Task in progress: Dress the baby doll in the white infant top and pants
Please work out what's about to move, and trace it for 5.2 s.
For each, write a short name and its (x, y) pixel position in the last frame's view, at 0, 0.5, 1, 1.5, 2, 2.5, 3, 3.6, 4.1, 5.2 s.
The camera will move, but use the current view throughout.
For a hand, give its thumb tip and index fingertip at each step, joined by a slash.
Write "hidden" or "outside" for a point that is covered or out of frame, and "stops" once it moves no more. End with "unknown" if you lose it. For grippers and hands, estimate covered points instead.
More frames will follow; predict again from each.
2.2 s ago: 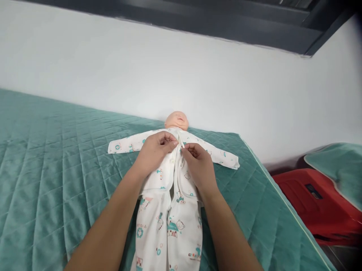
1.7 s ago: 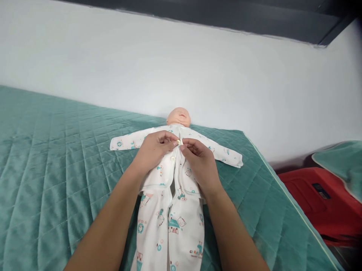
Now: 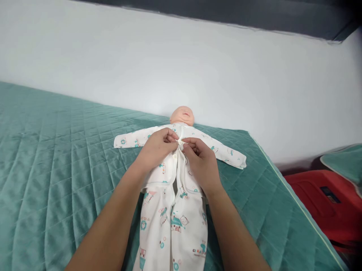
left hand: (177, 146)/(179, 140) (179, 143)/(179, 139) (181, 142)/(182, 142) (179, 147)/(178, 148) (178, 159)/(176, 161) (187, 156)/(183, 158) (184, 158)/(183, 159) (185, 160)/(181, 162) (174, 162)/(179, 160) (176, 143)/(174, 144)
right hand: (185, 145)/(182, 142) (186, 145)/(182, 143) (185, 145)/(182, 143) (191, 142)/(190, 146) (188, 162)/(197, 170) (188, 149)/(193, 163) (185, 148)/(188, 166) (187, 146)/(188, 159) (185, 145)/(187, 158) (193, 141)/(189, 155)

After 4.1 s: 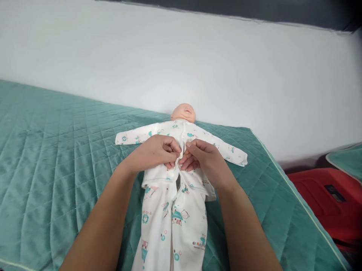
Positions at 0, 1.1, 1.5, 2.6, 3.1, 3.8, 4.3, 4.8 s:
left hand: (174, 158)/(179, 156) (176, 139)/(174, 140) (179, 142)/(177, 144) (183, 131)/(189, 126) (184, 128)/(187, 120) stops
right hand: (185, 141)/(187, 154) (192, 137)/(189, 151) (195, 136)/(191, 146) (193, 139)/(188, 135) (187, 133)/(185, 125) (195, 130)/(191, 126) (191, 131)/(186, 125) (194, 130)/(191, 125)

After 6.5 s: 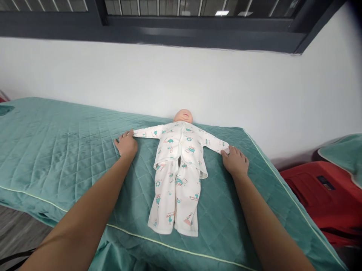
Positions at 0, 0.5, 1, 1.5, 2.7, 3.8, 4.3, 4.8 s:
white printed infant pants: (176, 197) (176, 197) (176, 197) (176, 197) (176, 190) (175, 185) stops
left hand: (131, 139)/(133, 131) (133, 139)/(135, 134) (133, 141)/(133, 135) (144, 229)/(146, 217) (150, 232)/(152, 220) (173, 227)/(176, 225) (169, 236)/(173, 236) (175, 230)/(181, 224)
right hand: (224, 150)/(229, 146) (224, 150)/(229, 146) (223, 151)/(231, 147) (205, 226)/(206, 205) (176, 231)/(170, 221) (194, 232)/(188, 226) (204, 247)/(199, 248) (194, 238)/(189, 228)

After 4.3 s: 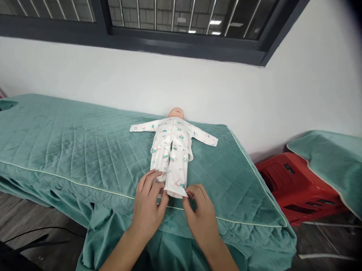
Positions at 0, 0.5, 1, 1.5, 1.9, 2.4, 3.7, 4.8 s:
white printed infant top: (173, 134) (173, 134) (173, 134) (173, 134) (173, 134) (173, 134) (175, 127) (174, 127)
left hand: (163, 189)/(166, 189) (167, 188)/(171, 183) (162, 189)/(167, 189) (164, 192)/(170, 188) (141, 203)/(144, 193) (156, 130)/(161, 131) (156, 141)/(157, 133) (156, 141)/(157, 136)
right hand: (187, 195)/(183, 195) (181, 195)/(178, 189) (185, 197)/(181, 195) (183, 203)/(180, 199) (194, 223)/(192, 219) (195, 136)/(193, 137) (189, 141)/(192, 137) (189, 146)/(188, 140)

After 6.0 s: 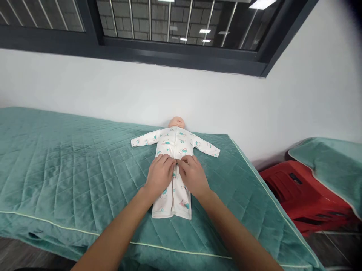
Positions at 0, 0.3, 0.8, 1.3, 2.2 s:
left hand: (174, 163)/(176, 165) (170, 165)/(170, 165) (173, 159)/(173, 156) (174, 162)/(175, 162) unknown
right hand: (182, 165)/(174, 163) (185, 173)/(179, 163) (182, 164)/(177, 155) (181, 164)/(175, 158) unknown

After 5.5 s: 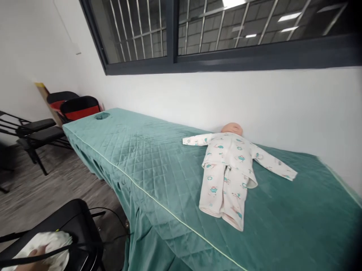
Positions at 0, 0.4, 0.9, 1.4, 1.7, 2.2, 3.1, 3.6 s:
cream baby garment: hidden hidden (190, 256) outside (310, 227) (354, 269) stops

